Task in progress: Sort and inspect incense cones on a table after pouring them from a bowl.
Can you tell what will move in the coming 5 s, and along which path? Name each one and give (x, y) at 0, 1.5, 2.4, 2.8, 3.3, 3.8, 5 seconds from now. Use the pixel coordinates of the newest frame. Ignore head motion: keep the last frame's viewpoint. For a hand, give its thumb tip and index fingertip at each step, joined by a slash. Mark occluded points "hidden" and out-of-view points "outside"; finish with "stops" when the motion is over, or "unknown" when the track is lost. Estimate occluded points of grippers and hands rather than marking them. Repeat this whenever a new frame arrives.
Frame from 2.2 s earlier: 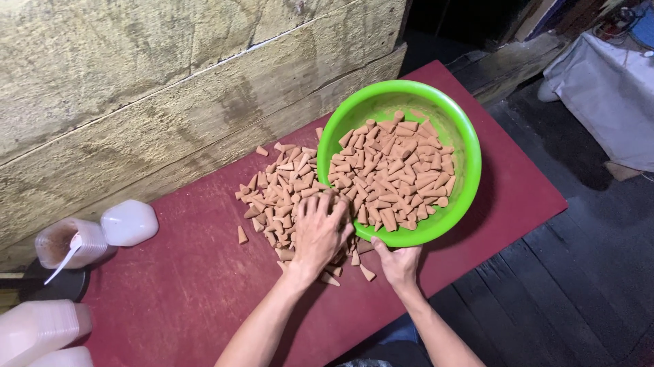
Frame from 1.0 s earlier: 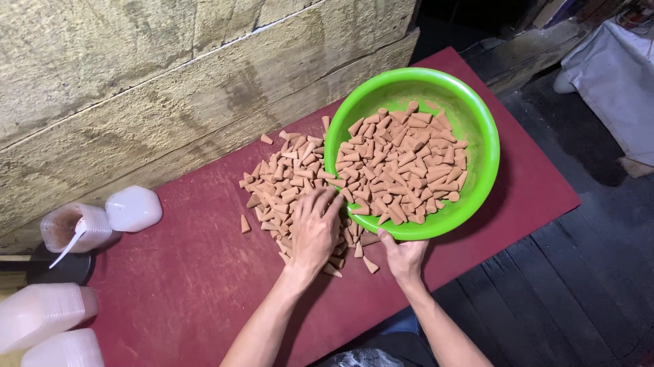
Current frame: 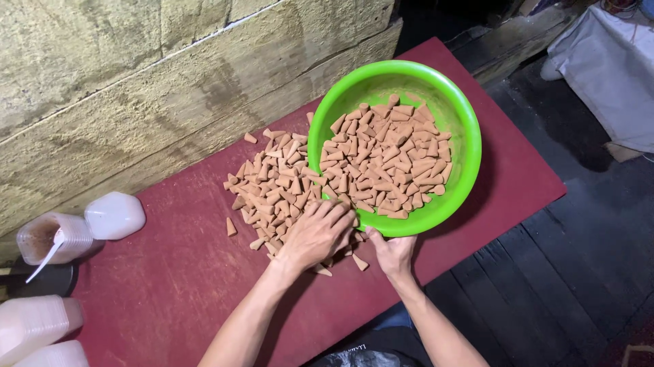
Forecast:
left hand: (351, 228)/(354, 214) (343, 224)/(337, 218) (366, 195)/(366, 178) (337, 189)/(332, 175) (344, 169)/(338, 143) (344, 190)/(350, 149) (373, 229)/(373, 204)

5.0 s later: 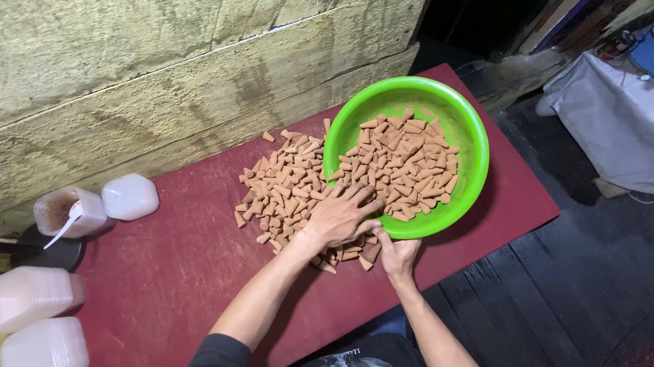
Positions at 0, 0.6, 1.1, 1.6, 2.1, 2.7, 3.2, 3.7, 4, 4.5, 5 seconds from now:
left hand: (383, 226)/(382, 204) (360, 218)/(362, 209) (346, 228)/(336, 216) (367, 194)/(370, 161) (345, 197)/(345, 159) (328, 202)/(330, 190) (354, 197)/(349, 177) (382, 196)/(382, 166) (399, 205)/(397, 184) (399, 204)/(394, 203) (328, 183)/(322, 189)

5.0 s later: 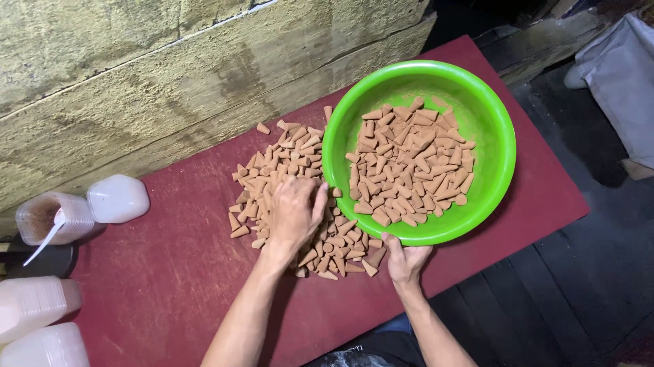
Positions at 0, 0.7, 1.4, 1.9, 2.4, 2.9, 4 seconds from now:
left hand: (328, 185)/(322, 191) (419, 218)/(426, 182) (392, 203)/(411, 168) (401, 166)/(398, 147) (370, 210)/(386, 182) (391, 157)/(387, 149) (375, 178)/(372, 164)

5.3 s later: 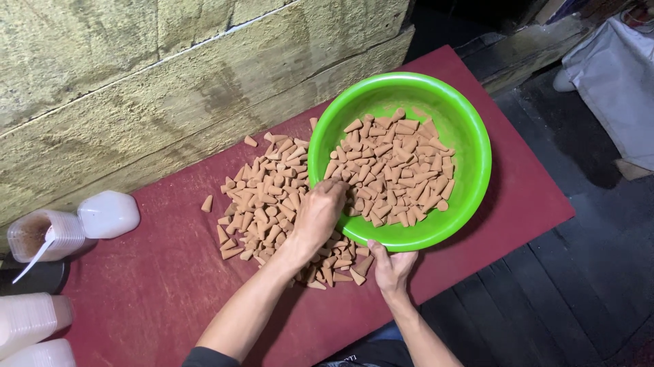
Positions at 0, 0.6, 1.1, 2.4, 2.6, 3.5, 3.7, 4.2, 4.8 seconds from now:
left hand: (341, 199)/(345, 193) (291, 212)/(289, 198) (338, 200)/(336, 194) (391, 204)/(361, 141) (383, 229)/(378, 148) (397, 188)/(399, 161) (399, 174)/(401, 152) (372, 176)/(376, 158) (401, 222)/(375, 182)
right hand: (372, 242)/(389, 224) (374, 242)/(394, 225) (373, 242)/(392, 224) (372, 244)/(392, 226) (370, 245)/(394, 225) (378, 238)/(405, 219) (383, 236)/(413, 216) (389, 233)/(422, 212) (401, 218)/(425, 204)

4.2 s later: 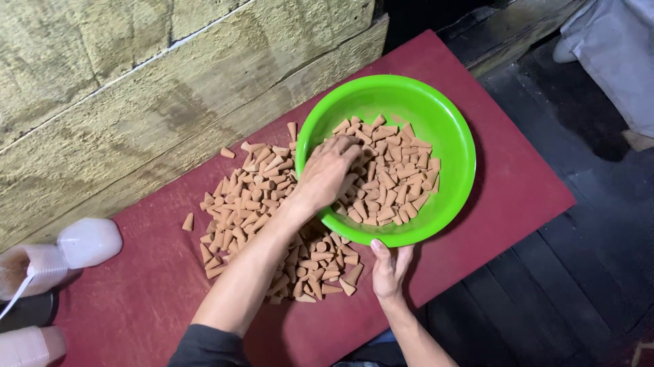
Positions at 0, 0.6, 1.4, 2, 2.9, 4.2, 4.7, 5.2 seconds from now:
green plastic bowl: (386, 160) (389, 158) (450, 119) stops
pile of brown incense cones: (267, 221) (267, 221) (280, 220) (278, 222) (282, 211) (284, 212) stops
left hand: (355, 181)/(358, 161) (383, 233)/(355, 189) (297, 247)/(274, 217) (274, 268)/(207, 235) (276, 275)/(230, 245) (241, 249)/(224, 232) (253, 252)/(233, 234) (254, 250)/(237, 240)
right hand: (377, 239)/(410, 215) (386, 224)/(412, 206) (436, 194)/(461, 169) (416, 219)/(425, 221) (325, 260)/(337, 226) (268, 209)/(267, 204) (302, 183)/(301, 181) (278, 227)/(279, 218)

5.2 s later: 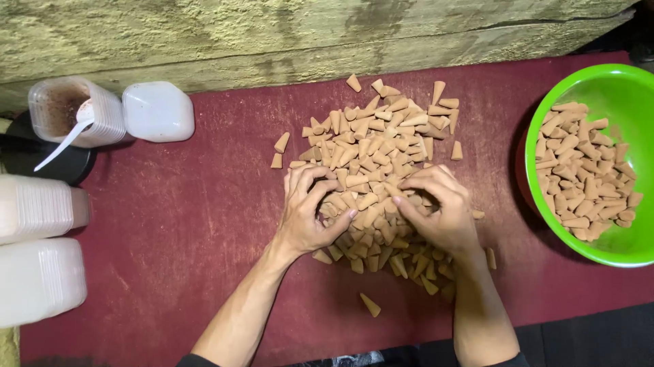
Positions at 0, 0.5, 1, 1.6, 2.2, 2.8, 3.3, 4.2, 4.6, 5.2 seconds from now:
pile of brown incense cones: (380, 181) (379, 183) (382, 183) (394, 181) (392, 192) stops
small brown incense cone: hidden hidden hidden hidden (332, 218) (160, 204) (124, 189) (122, 181) (132, 185) (129, 186)
left hand: (355, 211)/(340, 191) (339, 189)/(294, 151) (350, 210)/(323, 156) (317, 234)/(335, 160) (329, 229)/(318, 203) (160, 221)/(153, 209) (137, 208)/(122, 193) (139, 203)/(118, 179) (147, 204)/(129, 182) (142, 204)/(129, 185)
right hand: (395, 199)/(400, 189) (403, 199)/(403, 185) (412, 197)/(407, 183) (355, 240)/(352, 219) (342, 227)/(343, 208) (166, 209)/(162, 198) (131, 195)/(124, 185) (124, 188)/(120, 173) (132, 191)/(128, 180) (130, 197)/(124, 186)

